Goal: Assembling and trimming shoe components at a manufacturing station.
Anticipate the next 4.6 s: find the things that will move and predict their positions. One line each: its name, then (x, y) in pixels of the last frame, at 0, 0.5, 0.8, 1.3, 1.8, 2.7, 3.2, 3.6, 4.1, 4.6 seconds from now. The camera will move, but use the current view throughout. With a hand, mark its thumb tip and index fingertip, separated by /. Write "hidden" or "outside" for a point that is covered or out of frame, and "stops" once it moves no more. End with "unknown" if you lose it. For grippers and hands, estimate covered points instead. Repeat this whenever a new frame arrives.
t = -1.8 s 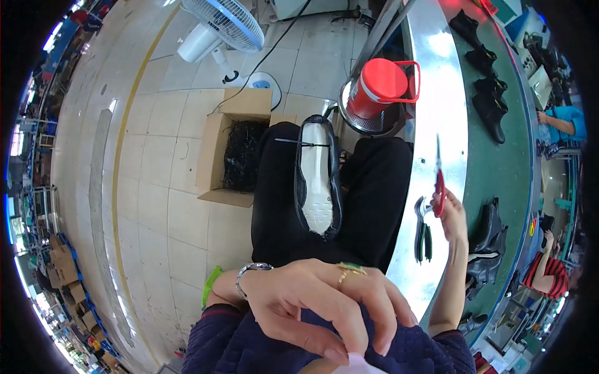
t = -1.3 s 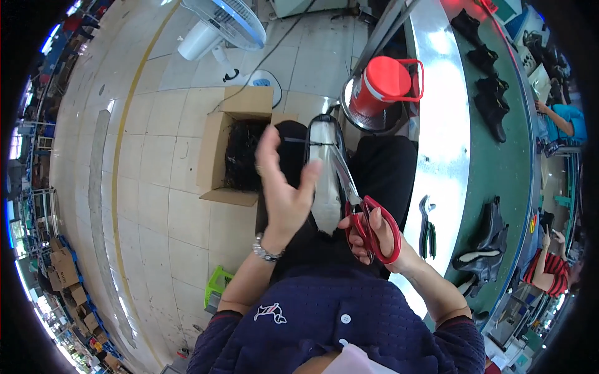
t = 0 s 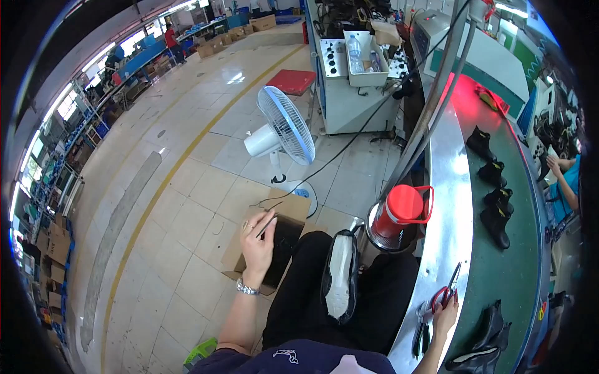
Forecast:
black ankle boot with white insole: (341, 277) (341, 276) (330, 271) (366, 280) (378, 242) (379, 251) (382, 253) (378, 251) (379, 251) (376, 244)
green-handled lasting pliers: (421, 332) (421, 332) (422, 319) (424, 322) (432, 299) (418, 269) (410, 262) (409, 247) (407, 245) (387, 237)
left hand: (271, 224)/(270, 213) (337, 265)/(323, 264) (315, 254)/(310, 264) (373, 278)/(379, 248) (391, 233)/(385, 225) (368, 268)/(382, 225) (373, 269)/(384, 240) (373, 265)/(384, 242) (374, 264)/(383, 241) (373, 261)/(376, 242)
right hand: (439, 306)/(452, 296) (427, 315)/(435, 308) (417, 321)/(431, 311) (422, 326)/(432, 314) (419, 301)/(427, 279) (405, 268)/(405, 239) (401, 273)/(407, 247) (406, 253)/(412, 228) (402, 254)/(407, 228) (396, 253)/(398, 221)

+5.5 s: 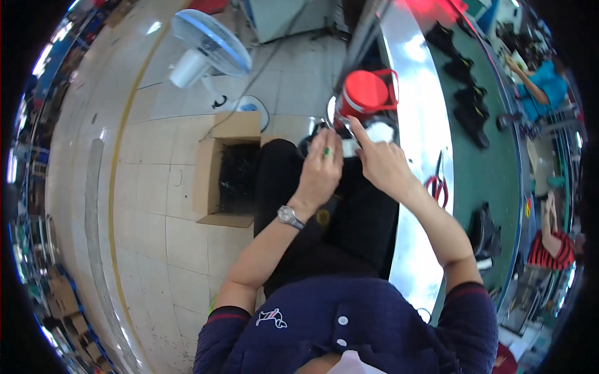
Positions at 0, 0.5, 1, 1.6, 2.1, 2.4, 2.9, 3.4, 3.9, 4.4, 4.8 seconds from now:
black ankle boot with white insole: (349, 142) (351, 146) (346, 166) (310, 191) (321, 189) (319, 189) (321, 190) (320, 188) (322, 187) (319, 188) (316, 189)
green-handled lasting pliers: (354, 134) (344, 142) (380, 139) (328, 191) (327, 195) (331, 199) (342, 190) (337, 199) (341, 199) (326, 129) (316, 159)
left hand: (336, 160)/(335, 137) (331, 170)/(321, 133) (313, 181)/(300, 128) (288, 197)/(285, 206) (304, 208)/(301, 194) (296, 176)/(312, 168) (298, 174)/(316, 163) (294, 172)/(314, 162) (309, 176)/(310, 159) stops
right hand: (363, 152)/(355, 116) (350, 158)/(349, 121) (380, 166)/(383, 135) (337, 209)/(316, 176) (338, 208)/(306, 184) (342, 215)/(314, 186) (351, 207)/(315, 176) (347, 210)/(312, 188) (357, 212)/(321, 187) (328, 152)/(303, 120) (331, 165)/(302, 141)

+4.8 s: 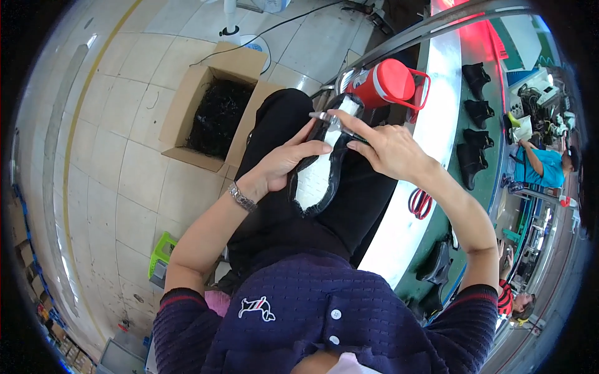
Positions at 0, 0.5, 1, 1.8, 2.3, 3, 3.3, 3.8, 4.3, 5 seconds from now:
black ankle boot with white insole: (325, 157) (326, 158) (320, 159) (327, 156) (327, 148) (307, 145) (299, 135) (431, 207) (437, 256) (438, 275)
green-handled lasting pliers: (341, 126) (329, 134) (329, 139) (329, 185) (288, 198) (384, 188) (397, 231) (397, 236) stops
left hand: (328, 145)/(324, 122) (328, 161)/(323, 125) (290, 134)/(320, 135) (304, 158)/(311, 138) (315, 211)/(319, 182) (292, 183)/(291, 165) (274, 176)/(264, 148) (395, 240)/(396, 209) (449, 242)/(458, 220) (492, 316)/(505, 295)
right hand: (356, 140)/(338, 103) (346, 155)/(332, 116) (341, 159)/(328, 122) (366, 191)/(318, 175) (341, 204)/(297, 176) (376, 205)/(388, 183) (386, 242)/(402, 230) (409, 233)/(415, 199) (435, 265)/(445, 265) (434, 263)/(442, 266)

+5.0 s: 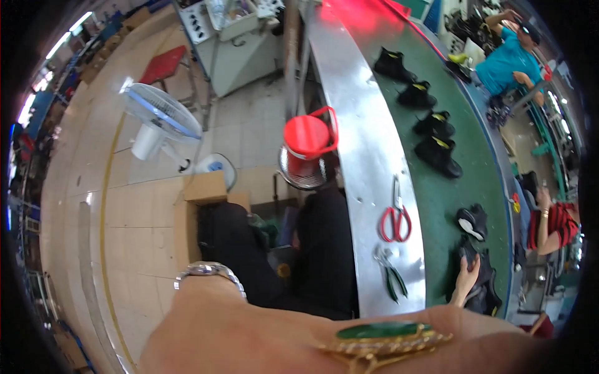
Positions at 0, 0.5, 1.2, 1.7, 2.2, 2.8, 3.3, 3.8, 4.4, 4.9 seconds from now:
black ankle boot with white insole: (438, 156) (440, 158) (438, 153) (438, 148) (442, 161) (351, 218) (228, 225) (233, 252) (261, 249) (258, 247)
green-handled lasting pliers: (389, 272) (389, 272) (389, 272) (389, 272) (389, 272) (389, 272) (389, 272) (392, 261) (286, 235) (234, 219)
black zip tie: hidden hidden hidden hidden hidden hidden hidden (203, 251) (239, 228) (239, 228)
left hand: (485, 334)/(488, 304) outside/(67, 315) (486, 100)/(480, 65) unknown
right hand: (462, 258)/(475, 253) (428, 141)/(441, 132) (429, 139)/(435, 136) (425, 134)/(432, 132) (451, 146)/(454, 139) (378, 155)/(368, 133) (341, 194)/(347, 175) (392, 269)/(407, 255) (314, 259)/(311, 229) (266, 229)/(273, 209)

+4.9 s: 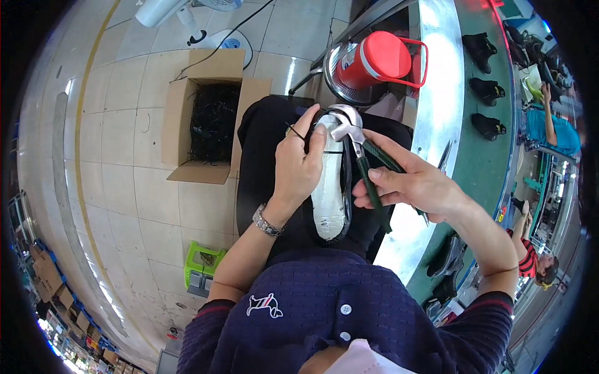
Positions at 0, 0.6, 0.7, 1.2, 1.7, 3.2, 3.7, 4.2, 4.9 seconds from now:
black ankle boot with white insole: (330, 176) (331, 179) (330, 179) (329, 178) (334, 175) (313, 173) (330, 155) (339, 165) (349, 187)
green-handled lasting pliers: (365, 159) (361, 157) (359, 155) (354, 135) (362, 128) (426, 235) stops
black zip tie: (328, 151) (328, 151) (328, 151) (328, 151) (328, 151) (328, 151) (302, 241) hidden hidden
left hand: (321, 128)/(316, 109) (320, 130)/(318, 108) (318, 131)/(317, 111) (309, 132)/(319, 121) (315, 131)/(321, 126) (312, 135)/(291, 108) (330, 223)/(306, 138) (328, 211)/(321, 139) (360, 199)/(330, 149)
right hand: (371, 170)/(364, 138) (370, 187)/(368, 143) (376, 185)/(371, 140) (376, 160)/(372, 112) (376, 146)/(375, 104) (363, 161)/(357, 143) (352, 219)/(378, 179) (352, 231)/(378, 188) (361, 224)/(376, 196)

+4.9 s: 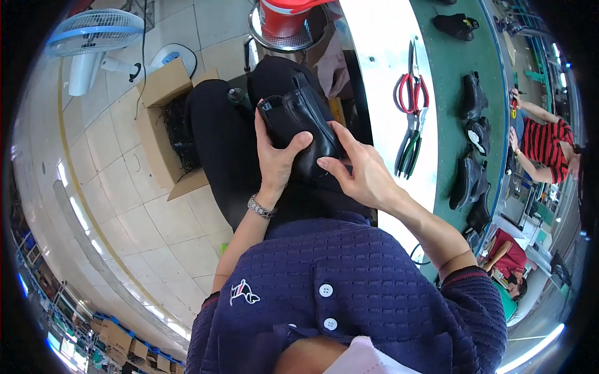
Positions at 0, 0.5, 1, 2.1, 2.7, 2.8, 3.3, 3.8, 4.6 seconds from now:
black ankle boot with white insole: (301, 129) (274, 143) (268, 135) (251, 132) (252, 130) (248, 131) (248, 131) (285, 91) (287, 71)
red-handled scissors: (412, 84) (412, 84) (412, 84) (357, 118) (326, 141) (362, 119) (390, 61) stops
green-handled lasting pliers: (410, 146) (410, 146) (410, 146) (410, 146) (410, 146) (410, 146) (412, 133) (412, 123) (345, 83)
black zip tie: hidden hidden hidden (229, 105) (233, 106) (224, 106) (112, 159) hidden hidden
left hand: (310, 136)/(264, 102) (276, 135)/(263, 111) (276, 191)/(244, 120) (236, 118)/(221, 108) (224, 106)/(212, 94) (222, 109)/(215, 102) (121, 162)/(104, 166) (327, 96)/(315, 68) (291, 95)/(291, 48)
right hand: (321, 163)/(331, 126) (294, 181)/(290, 145) (285, 181)/(295, 139) (386, 121)/(344, 135) (322, 147)/(332, 162) (349, 119)/(354, 120) (406, 123)/(429, 114) (408, 121)/(410, 98) (340, 96)/(336, 64)

